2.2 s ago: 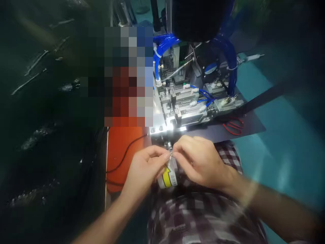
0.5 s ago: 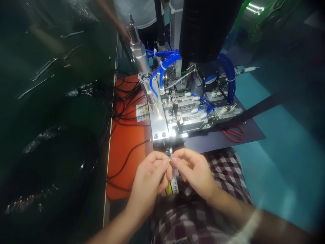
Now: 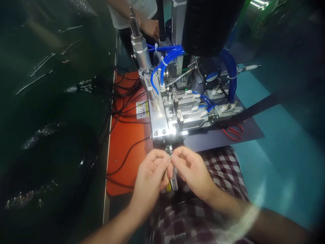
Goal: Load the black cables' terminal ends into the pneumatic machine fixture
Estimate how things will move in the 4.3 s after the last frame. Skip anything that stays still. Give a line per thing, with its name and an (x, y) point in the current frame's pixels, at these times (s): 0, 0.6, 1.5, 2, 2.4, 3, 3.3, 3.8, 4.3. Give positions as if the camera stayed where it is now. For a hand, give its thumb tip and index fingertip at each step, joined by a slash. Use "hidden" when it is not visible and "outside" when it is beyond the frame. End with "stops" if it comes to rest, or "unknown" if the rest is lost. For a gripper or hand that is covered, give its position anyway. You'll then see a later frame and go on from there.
black cable with terminal end: (170, 159) (170, 158) (173, 159) (172, 157) (171, 149) (172, 148) stops
left hand: (169, 156)/(169, 164) (170, 157)/(169, 164) (173, 159)/(170, 166) (170, 159)/(168, 155) (162, 156)/(171, 150) stops
right hand: (170, 156)/(174, 163) (169, 157)/(174, 163) (177, 161)/(178, 167) (175, 153)/(179, 159) (174, 146)/(176, 154) (174, 146)/(177, 152) (174, 146)/(175, 151) (174, 147)/(175, 151) (177, 147)/(177, 149)

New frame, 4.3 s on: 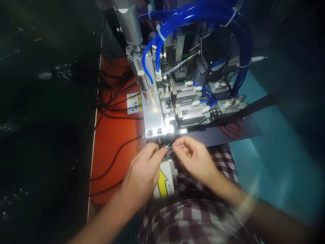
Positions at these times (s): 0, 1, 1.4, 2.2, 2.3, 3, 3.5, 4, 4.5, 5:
right hand: (174, 148)/(174, 150) (171, 145)/(172, 150) (172, 146)/(172, 150) (171, 146)/(174, 151) (172, 144)/(174, 149) (170, 148)/(173, 151) (172, 151)/(172, 156) (173, 150)/(174, 153) (169, 145)/(171, 149) (174, 140)/(173, 150)

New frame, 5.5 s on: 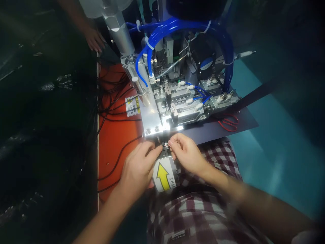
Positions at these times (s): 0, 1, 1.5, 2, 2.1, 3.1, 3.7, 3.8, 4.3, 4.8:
black cable with terminal end: (164, 146) (164, 145) (164, 145) (147, 152) (147, 152) (137, 132) (127, 138) stops
black cable with terminal end: hidden hidden hidden hidden hidden hidden hidden hidden (45, 223) (144, 203)
left hand: (152, 154)/(161, 147) (151, 154)/(161, 147) (153, 152)/(162, 146) (127, 163)/(137, 158) (129, 159)/(138, 155) (122, 141)/(135, 130) (125, 148)/(137, 135) (120, 164)/(131, 148) (48, 225)/(52, 210) (33, 180)/(49, 173)
right hand: (168, 142)/(171, 147) (169, 141)/(171, 147) (167, 138)/(172, 147) (166, 141)/(172, 148) (167, 141)/(173, 148) (194, 166)/(195, 174) (192, 178)/(197, 185) (196, 185)/(201, 189) (173, 217)/(180, 220) (147, 238)/(150, 229)

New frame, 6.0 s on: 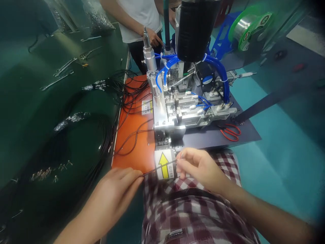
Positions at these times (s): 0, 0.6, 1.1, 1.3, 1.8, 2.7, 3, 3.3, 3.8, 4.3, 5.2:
black cable with terminal end: (158, 168) (171, 149) stops
left hand: (144, 185)/(148, 179) (171, 154)/(171, 147) (173, 148)/(168, 154) (172, 149)/(167, 153) (173, 149)/(167, 155) (171, 147)/(170, 148) (169, 144)/(168, 151) (168, 145)/(168, 149) (169, 144)/(165, 152) (169, 145)/(165, 151) (171, 146)/(167, 151)
right hand: (175, 162)/(179, 167) (173, 151)/(175, 153) (177, 141)/(176, 143) (172, 144)/(174, 147) (170, 143)/(174, 144) (170, 148)/(173, 152) (172, 150)/(175, 154) (171, 148)/(174, 153) (169, 146)/(173, 152) (168, 145)/(173, 147) (170, 147)/(173, 150)

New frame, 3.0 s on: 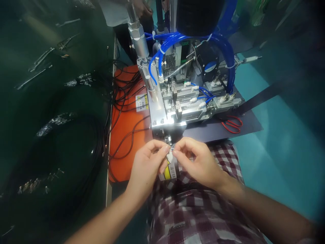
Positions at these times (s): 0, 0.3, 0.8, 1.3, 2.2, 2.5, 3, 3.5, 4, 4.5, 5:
black cable with terminal end: (171, 149) (171, 148) (169, 147) (170, 147) (171, 148) (171, 150) (173, 151) (172, 151) (174, 153) (174, 153) (176, 157)
left hand: (170, 145)/(169, 153) (169, 147)/(169, 150) (169, 145)/(166, 154) (170, 147)/(166, 153) (173, 148)/(168, 153) (172, 148)/(168, 153) (173, 151)/(170, 156) (173, 151)/(170, 152) (174, 152)/(171, 151) (175, 153)/(172, 152) (179, 159)/(177, 158)
right hand: (174, 152)/(177, 156) (172, 149)/(176, 155) (169, 148)/(174, 153) (169, 147)/(175, 148) (171, 150)/(174, 151) (172, 149)/(174, 153) (172, 154)/(175, 153) (173, 153)/(176, 153) (175, 154)/(176, 153) (175, 155)/(175, 156) (179, 155)/(175, 160)

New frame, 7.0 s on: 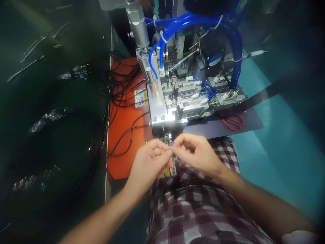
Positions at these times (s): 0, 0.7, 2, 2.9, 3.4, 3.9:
left hand: (173, 150)/(169, 154) (173, 147)/(170, 152) (173, 148)/(173, 152) (171, 142)/(167, 149) (174, 146)/(168, 152) (175, 152)/(173, 157)
right hand: (172, 150)/(175, 152) (172, 148)/(175, 150) (173, 149)/(177, 155) (177, 139)/(178, 145) (172, 142)/(176, 148) (177, 146)/(180, 152)

